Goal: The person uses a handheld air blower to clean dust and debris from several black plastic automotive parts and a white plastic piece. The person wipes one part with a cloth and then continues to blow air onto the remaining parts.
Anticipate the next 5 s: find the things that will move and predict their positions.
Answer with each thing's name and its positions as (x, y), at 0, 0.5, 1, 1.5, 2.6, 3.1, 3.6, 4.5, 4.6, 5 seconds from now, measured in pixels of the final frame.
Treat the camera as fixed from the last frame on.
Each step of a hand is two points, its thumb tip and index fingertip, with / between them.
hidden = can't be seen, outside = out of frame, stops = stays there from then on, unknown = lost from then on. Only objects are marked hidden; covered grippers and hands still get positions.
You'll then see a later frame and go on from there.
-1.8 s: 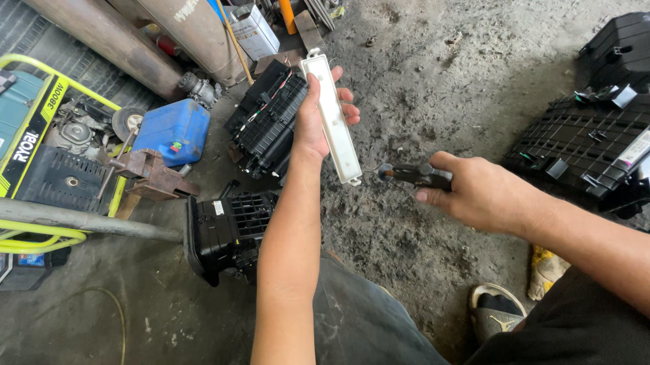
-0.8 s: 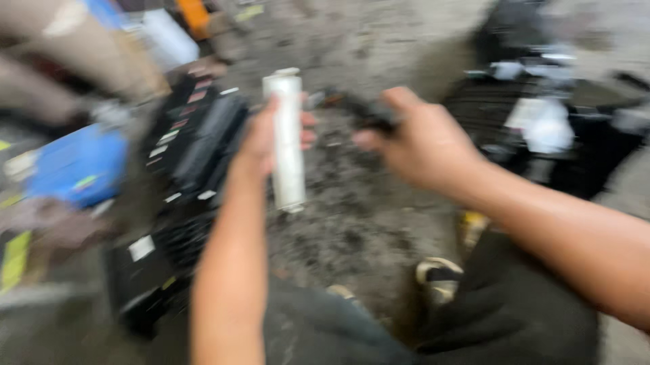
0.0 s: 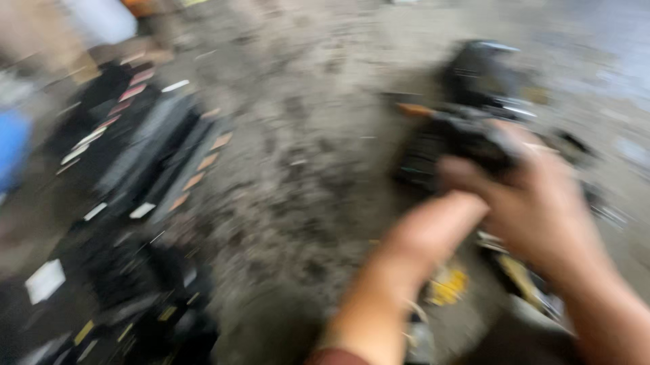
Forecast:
air blow gun with yellow hose: (472, 137) (522, 115) (508, 114) (547, 128) (505, 142) (525, 93) (509, 106) (496, 89) (500, 85) (483, 78)
black ribbed housing with red wiring: (140, 147) (140, 147) (140, 147) (197, 70) (391, 96) (390, 97) (396, 98) stops
left hand: (543, 167)/(546, 151) (412, 75)/(417, 78) (280, 118)/(286, 123) (298, 104)/(292, 104) (352, 129)/(357, 130) (375, 121)/(354, 81) (393, 123)/(381, 79) stops
right hand: (445, 170)/(454, 147) (513, 189)/(523, 188) (498, 178)/(509, 182) (521, 190)/(532, 200) (482, 157)/(501, 179) (504, 108)/(517, 131) (489, 123)/(503, 143) (478, 103)/(493, 134) (480, 98)/(494, 129) (464, 93)/(479, 120)

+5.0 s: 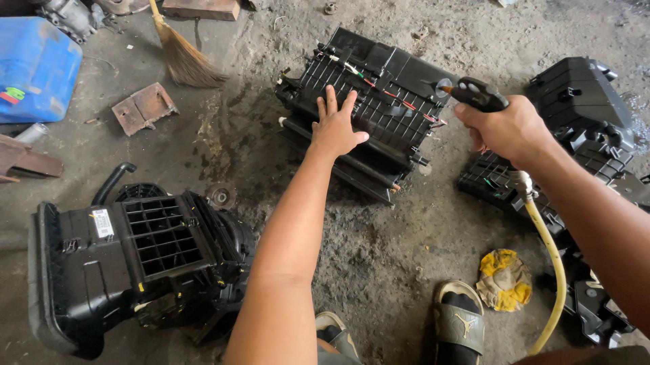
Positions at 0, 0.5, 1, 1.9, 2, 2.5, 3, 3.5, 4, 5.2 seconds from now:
air blow gun with yellow hose: (477, 95) (456, 102) (454, 117) (441, 135) (448, 139) (495, 150) (455, 184) (430, 175) (406, 165) (395, 166)
right hand: (458, 111)/(475, 140) (438, 119)/(459, 147) (438, 135)/(461, 159) (425, 153)/(457, 175) (434, 157)/(468, 179) (477, 168)/(508, 194) (440, 201)/(478, 217) (420, 193)/(452, 208) (398, 182)/(431, 197) (388, 184)/(418, 197)

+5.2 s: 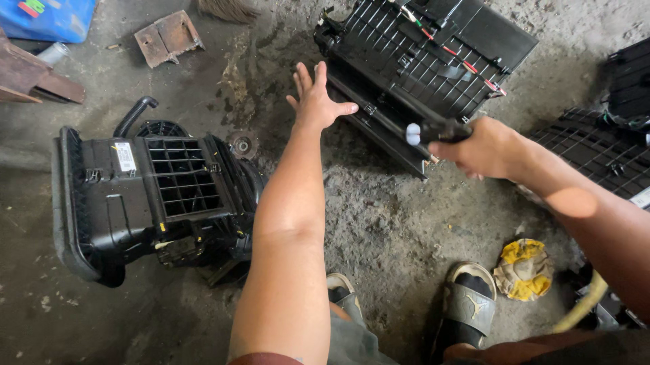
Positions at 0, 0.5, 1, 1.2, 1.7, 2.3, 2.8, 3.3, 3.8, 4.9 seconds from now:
air blow gun with yellow hose: (445, 131) (422, 99) (408, 96) (402, 96) (410, 80) (456, 40) (456, 39) (479, 66) (533, 55) (641, 109)
left hand: (356, 110)/(321, 61) (354, 110)/(317, 61) (353, 110)/(314, 61) (350, 110)/(315, 60) (346, 112)/(314, 60) (345, 111)/(314, 60) (345, 109)/(313, 57) (374, 79)/(355, 21) (436, 62)/(429, 21) (519, 99)/(517, 92)
right hand: (432, 151)/(464, 170) (410, 117)/(440, 136) (397, 115)/(424, 133) (390, 114)/(420, 135) (396, 96)/(425, 120) (437, 60)/(458, 91) (435, 59)/(457, 95) (458, 84)/(485, 112) (503, 73)/(524, 106) (601, 124)/(629, 165)

